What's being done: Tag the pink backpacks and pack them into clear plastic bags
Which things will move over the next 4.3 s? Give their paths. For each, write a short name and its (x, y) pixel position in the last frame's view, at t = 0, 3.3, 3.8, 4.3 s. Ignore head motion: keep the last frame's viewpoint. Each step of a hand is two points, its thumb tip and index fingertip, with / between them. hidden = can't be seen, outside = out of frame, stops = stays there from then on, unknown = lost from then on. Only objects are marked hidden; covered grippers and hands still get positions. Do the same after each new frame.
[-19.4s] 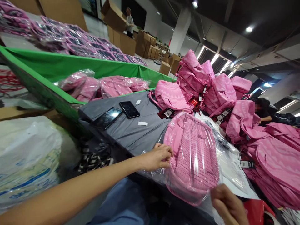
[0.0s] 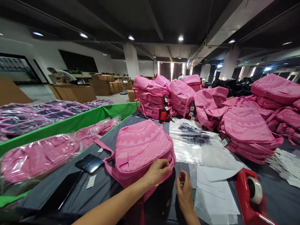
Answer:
pink patterned backpack: (142, 152) hidden (130, 155) (127, 158)
small white paper sleeve: (206, 206) (206, 206) (206, 206) (215, 205)
right hand: (178, 174)/(178, 169) outside/(102, 223) (209, 221)/(206, 204) (214, 203)/(217, 204)

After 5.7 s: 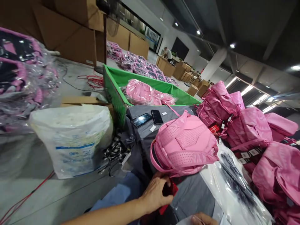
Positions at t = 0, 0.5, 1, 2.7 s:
red and black hang tags: (169, 195) (155, 198) (151, 203) (165, 189)
left hand: (173, 195)/(172, 184) (160, 193)/(168, 188) (166, 185)/(163, 184) (171, 173)/(169, 173)

